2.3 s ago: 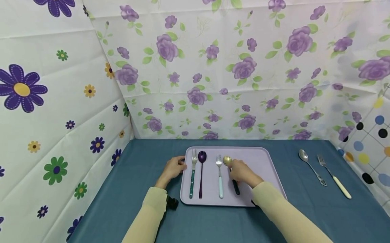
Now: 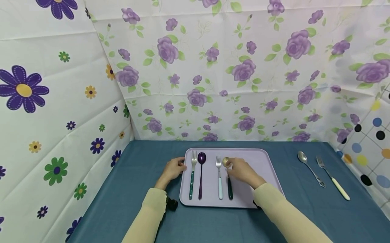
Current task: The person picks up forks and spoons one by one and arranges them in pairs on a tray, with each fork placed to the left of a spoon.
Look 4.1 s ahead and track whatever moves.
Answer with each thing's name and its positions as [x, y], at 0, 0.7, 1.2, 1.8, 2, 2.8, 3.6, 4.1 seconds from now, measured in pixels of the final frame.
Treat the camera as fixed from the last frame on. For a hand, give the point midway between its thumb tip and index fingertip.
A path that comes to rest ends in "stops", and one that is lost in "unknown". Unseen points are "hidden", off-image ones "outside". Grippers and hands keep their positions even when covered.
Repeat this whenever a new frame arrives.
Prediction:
right hand: [224, 166] [230, 159] [236, 157] [248, 154] [253, 154] [267, 153] [283, 153] [291, 153]

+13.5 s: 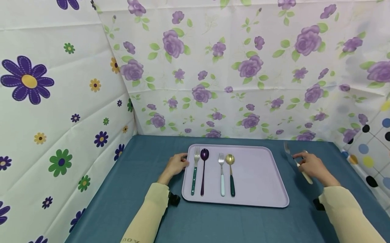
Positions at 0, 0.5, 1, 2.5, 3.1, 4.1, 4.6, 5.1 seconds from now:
fork with cream handle: [298, 164] [294, 165] [292, 166] [278, 166] [272, 167] [261, 170] [256, 172] [253, 173]
right hand: [292, 161] [288, 162] [286, 163] [272, 163] [266, 165] [255, 167] [251, 169] [248, 171]

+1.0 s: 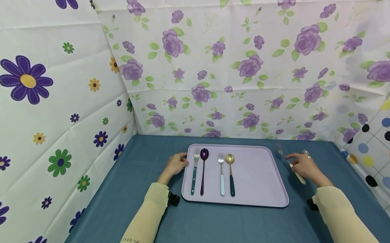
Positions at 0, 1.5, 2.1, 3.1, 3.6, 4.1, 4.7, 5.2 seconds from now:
fork with cream handle: [291, 165] [278, 166] [271, 167] [261, 170] [256, 171] [252, 173] [250, 175] [249, 175]
right hand: [285, 162] [272, 163] [266, 164] [255, 167] [251, 169] [248, 171] [246, 173] [245, 173]

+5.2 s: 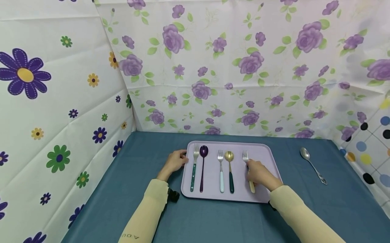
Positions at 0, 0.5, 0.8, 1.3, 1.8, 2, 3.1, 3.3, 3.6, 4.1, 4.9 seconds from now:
right hand: [245, 171] [244, 171] [245, 171] [247, 165] [261, 156] [269, 155] [293, 157] [298, 157] [304, 158] [307, 160] [306, 163]

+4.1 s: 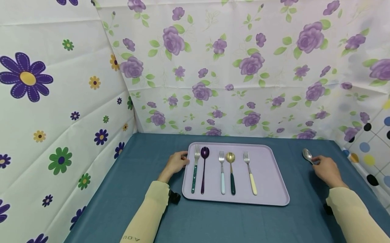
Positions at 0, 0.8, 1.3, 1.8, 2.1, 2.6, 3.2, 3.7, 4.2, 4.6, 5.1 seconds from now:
silver spoon with ornate handle: [316, 167] [316, 167] [317, 168] [316, 168] [315, 167] [309, 162] [298, 160] [288, 162] [278, 166] [271, 168] [264, 171]
right hand: [309, 161] [309, 164] [308, 165] [308, 165] [307, 163] [301, 158] [289, 154] [280, 157] [271, 161] [266, 164] [259, 167]

